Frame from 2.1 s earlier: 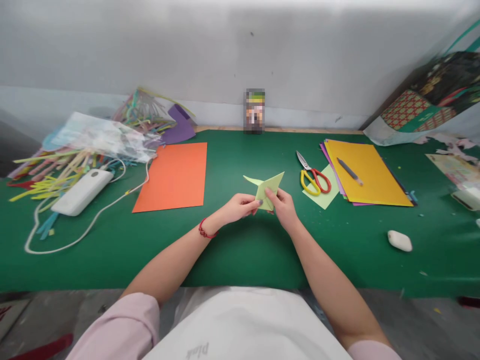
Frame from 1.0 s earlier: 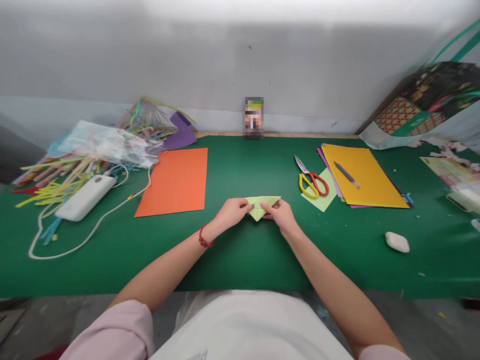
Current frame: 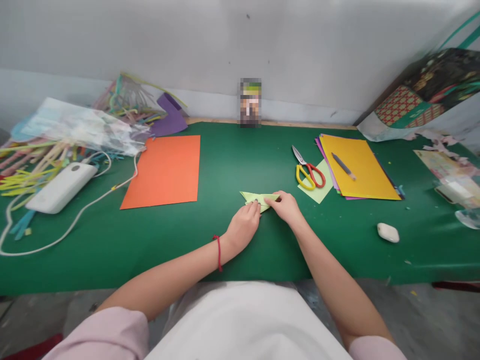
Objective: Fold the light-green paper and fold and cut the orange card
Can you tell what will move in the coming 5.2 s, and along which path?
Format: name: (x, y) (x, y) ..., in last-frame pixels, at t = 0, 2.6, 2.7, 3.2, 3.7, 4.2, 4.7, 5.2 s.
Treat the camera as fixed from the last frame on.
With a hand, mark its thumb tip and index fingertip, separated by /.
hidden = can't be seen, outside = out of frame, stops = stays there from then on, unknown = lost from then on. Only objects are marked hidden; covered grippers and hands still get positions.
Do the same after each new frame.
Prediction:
scissors with red and yellow handles: (306, 168) (246, 173) (249, 170) (260, 165) (260, 167) (261, 170) (250, 173) (243, 174)
right hand: (266, 199)/(270, 200) (235, 171)/(236, 173) (236, 171)/(237, 173) (245, 170)/(245, 169) unknown

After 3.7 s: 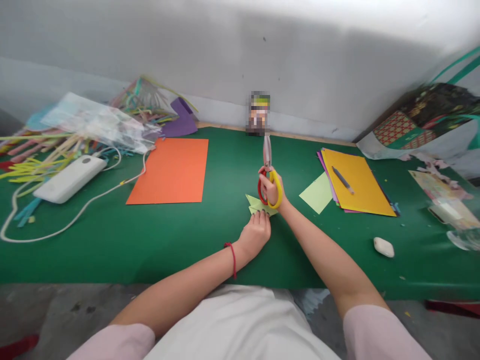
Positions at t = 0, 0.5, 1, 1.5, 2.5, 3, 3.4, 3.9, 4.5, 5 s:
folded light-green origami paper: (259, 205) (258, 203) (256, 205) (256, 210) (260, 207) (255, 207) (258, 212) (275, 210) (258, 210) (257, 205)
scissors with red and yellow handles: (266, 174) (266, 177) (256, 179) (249, 179) (254, 179) (256, 179) (250, 177) (248, 183) (256, 179) (261, 178)

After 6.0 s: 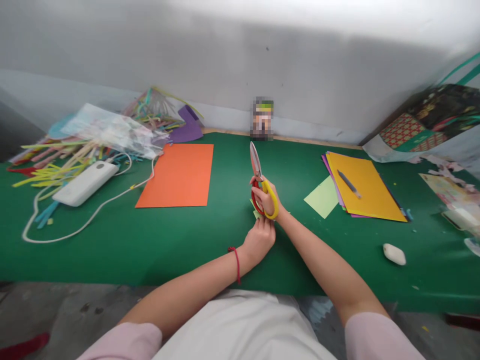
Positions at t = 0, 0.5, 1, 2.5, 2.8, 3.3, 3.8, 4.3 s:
folded light-green origami paper: (259, 214) (264, 217) (280, 212) (266, 210) (267, 209) (267, 208) (268, 212) (264, 196)
scissors with red and yellow handles: (261, 183) (255, 183) (257, 185) hidden (308, 185) (305, 194) stops
left hand: (267, 226)/(270, 220) (269, 227)/(268, 224) (268, 228)/(267, 228) (265, 227)/(272, 218) (265, 228)/(273, 218) (263, 223)/(267, 222) (260, 212)/(260, 210) (250, 188)/(244, 190)

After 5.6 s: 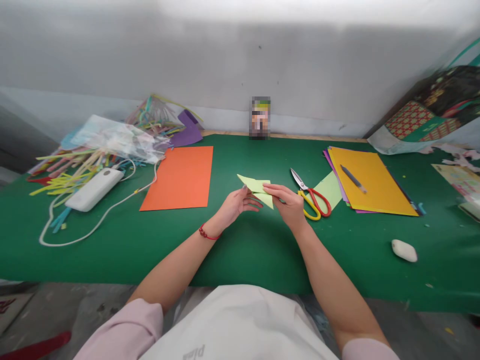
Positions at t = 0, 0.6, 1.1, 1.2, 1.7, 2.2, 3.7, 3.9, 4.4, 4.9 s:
left hand: (250, 185)/(258, 192) (256, 192)/(256, 189) (259, 194)/(257, 191) (259, 194)/(257, 190) (261, 196)/(260, 192) (254, 196)/(256, 196) (257, 205)/(261, 206) (258, 206)/(261, 205) (262, 208)/(264, 207) (247, 190)/(251, 188)
right hand: (270, 194)/(261, 193) (264, 203)/(257, 197) (265, 196)/(264, 198) (261, 196)/(265, 197) (260, 195)/(267, 177) (264, 197)/(265, 196) (269, 197)/(264, 202) (269, 195)/(266, 200) stops

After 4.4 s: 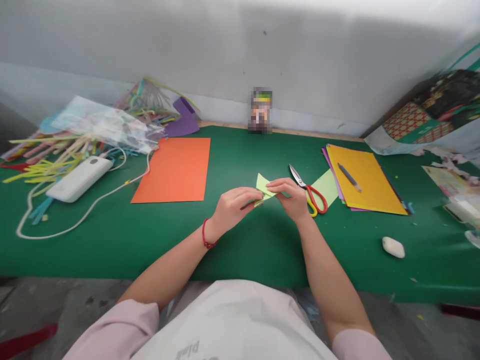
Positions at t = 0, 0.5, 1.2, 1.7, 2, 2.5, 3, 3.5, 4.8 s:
folded light-green origami paper: (265, 188) (264, 186) (255, 186) (261, 187) (259, 187) (256, 190) (263, 194) (260, 191) (260, 185)
left hand: (261, 204)/(263, 203) (247, 184)/(251, 183) (256, 189)/(251, 179) (257, 193)/(258, 185) (257, 196)/(257, 190) (246, 177)/(245, 183) (255, 202)/(253, 197) (257, 189)/(252, 190) (245, 190)/(260, 187)
right hand: (271, 189)/(267, 194) (272, 189)/(265, 192) (257, 190)/(256, 191) (262, 189)/(255, 187) (261, 190)/(256, 189) (258, 193)/(256, 194) (266, 196)/(259, 193) (262, 194)/(256, 187) (265, 188)/(267, 173)

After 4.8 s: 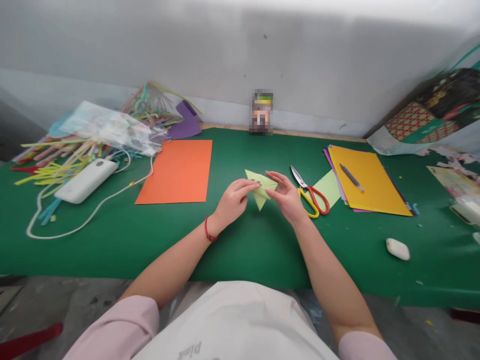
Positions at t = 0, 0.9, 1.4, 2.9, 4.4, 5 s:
left hand: (246, 191)/(261, 188) (256, 187)/(252, 182) (254, 191)/(254, 190) (255, 191)/(254, 192) (262, 195)/(262, 190) (257, 186)/(258, 189)
right hand: (266, 189)/(268, 174) (257, 193)/(257, 187) (267, 186)/(261, 187) (261, 191)/(265, 186) (259, 191)/(266, 188) (260, 191)/(263, 190)

